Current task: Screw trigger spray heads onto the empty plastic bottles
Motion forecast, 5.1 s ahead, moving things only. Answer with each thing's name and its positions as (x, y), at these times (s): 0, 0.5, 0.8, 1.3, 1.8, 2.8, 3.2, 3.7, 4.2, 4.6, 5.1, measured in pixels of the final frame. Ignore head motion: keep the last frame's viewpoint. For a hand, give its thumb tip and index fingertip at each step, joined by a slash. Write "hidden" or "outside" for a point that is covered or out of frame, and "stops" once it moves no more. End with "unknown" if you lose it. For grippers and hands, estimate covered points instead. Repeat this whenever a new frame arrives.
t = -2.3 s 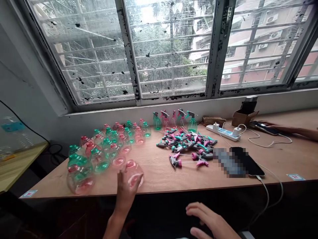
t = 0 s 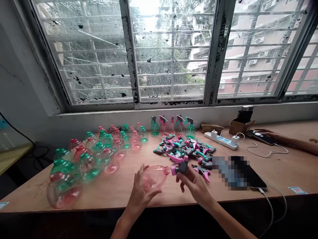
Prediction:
translucent pink plastic bottle: (155, 178) (162, 177) (165, 180) (165, 182) (165, 180) stops
pink and gray trigger spray head: (181, 167) (187, 170) (190, 173) (192, 173) (192, 176) (192, 174) (192, 177) (192, 178) (192, 175) stops
left hand: (159, 188)/(145, 163) (154, 180)/(149, 165) (161, 194)/(154, 166) (162, 197)/(156, 168) (159, 191)/(150, 166) (157, 190)/(152, 167) (157, 189)/(151, 166) (157, 188)/(150, 165) (157, 188)/(148, 165) (159, 191)/(151, 165) (159, 190)/(151, 165)
right hand: (177, 174)/(175, 170) (180, 173)/(179, 172) (181, 177)/(180, 175) (181, 177)/(183, 179) (181, 181)/(181, 178) (183, 176)/(181, 180) (180, 182)/(181, 176) (180, 183)/(180, 178) (181, 180)/(181, 177) stops

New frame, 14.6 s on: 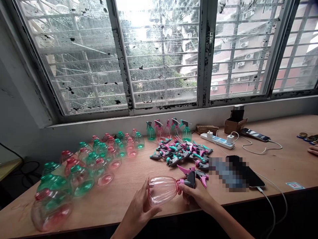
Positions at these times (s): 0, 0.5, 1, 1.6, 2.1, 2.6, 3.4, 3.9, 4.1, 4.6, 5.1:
left hand: (158, 207)/(148, 176) (159, 206)/(148, 175) (158, 205)/(148, 175) (157, 203)/(147, 175) (156, 202)/(146, 175) (157, 204)/(146, 175) (157, 207)/(148, 177) (156, 205)/(148, 178) (154, 202)/(145, 176) (156, 201)/(146, 174) (159, 208)/(148, 176)

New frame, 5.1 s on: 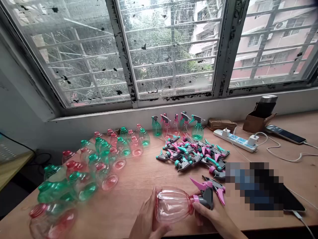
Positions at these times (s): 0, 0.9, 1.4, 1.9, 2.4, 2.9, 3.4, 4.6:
translucent pink plastic bottle: (173, 204) (170, 197) (170, 196) (173, 202) (172, 209) (173, 204) (171, 194) (171, 193)
pink and gray trigger spray head: (206, 197) (200, 192) (201, 191) (206, 195) (206, 201) (206, 196) (202, 188) (203, 191)
left hand: (169, 225)/(155, 187) (165, 215)/(155, 185) (166, 211)/(156, 182) (168, 221)/(157, 187) (169, 226)/(155, 190) (166, 217)/(155, 189) (166, 203)/(155, 181) (170, 203)/(161, 183)
right hand: (193, 200)/(193, 197) (187, 194)/(190, 195) (189, 192)/(191, 192) (193, 199)/(196, 196) (193, 208)/(194, 199) (193, 200)/(195, 197) (188, 190)/(190, 188) (191, 195)/(191, 193)

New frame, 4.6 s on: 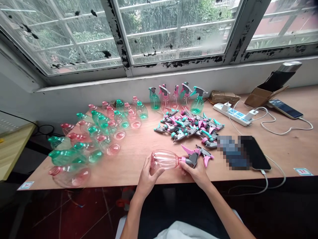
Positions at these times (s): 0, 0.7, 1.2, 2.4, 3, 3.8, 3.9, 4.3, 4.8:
pink and gray trigger spray head: (191, 159) (194, 164) (195, 162) (195, 159) stops
left hand: (163, 167)/(156, 152) (165, 163)/(163, 154) (167, 171)/(156, 150) (165, 171)/(157, 151) (162, 168)/(156, 150) (164, 171)/(157, 150) (165, 173)/(157, 151) (164, 172)/(160, 152) (163, 172)/(159, 153)
right hand: (181, 161)/(181, 160) (184, 168)/(183, 165) (184, 166)/(183, 167) (184, 163)/(184, 162) (185, 164)/(184, 163) (186, 162)/(184, 164) stops

